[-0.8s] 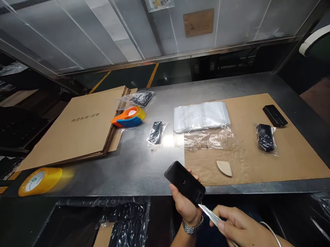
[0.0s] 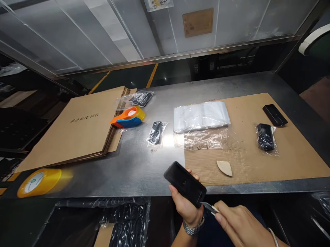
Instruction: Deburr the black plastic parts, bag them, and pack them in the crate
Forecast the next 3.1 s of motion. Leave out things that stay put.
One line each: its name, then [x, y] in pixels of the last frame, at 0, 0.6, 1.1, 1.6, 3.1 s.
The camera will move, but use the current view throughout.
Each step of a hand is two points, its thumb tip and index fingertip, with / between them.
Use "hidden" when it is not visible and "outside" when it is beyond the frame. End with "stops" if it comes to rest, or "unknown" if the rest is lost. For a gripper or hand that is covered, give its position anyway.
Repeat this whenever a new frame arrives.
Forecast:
black plastic part: [185, 184] [185, 186] [181, 187] [178, 192] [188, 185]
silver utility knife: [212, 209] [213, 210] [214, 205] [209, 210] [217, 204]
left hand: [171, 184]/[185, 171] [173, 195]/[185, 175] [168, 198]/[181, 175] [165, 209]/[179, 178] [175, 182]/[189, 171]
right hand: [217, 213]/[219, 225] [218, 216]/[221, 227] [219, 213]/[218, 224] [225, 219]/[210, 201] [230, 213]/[217, 197]

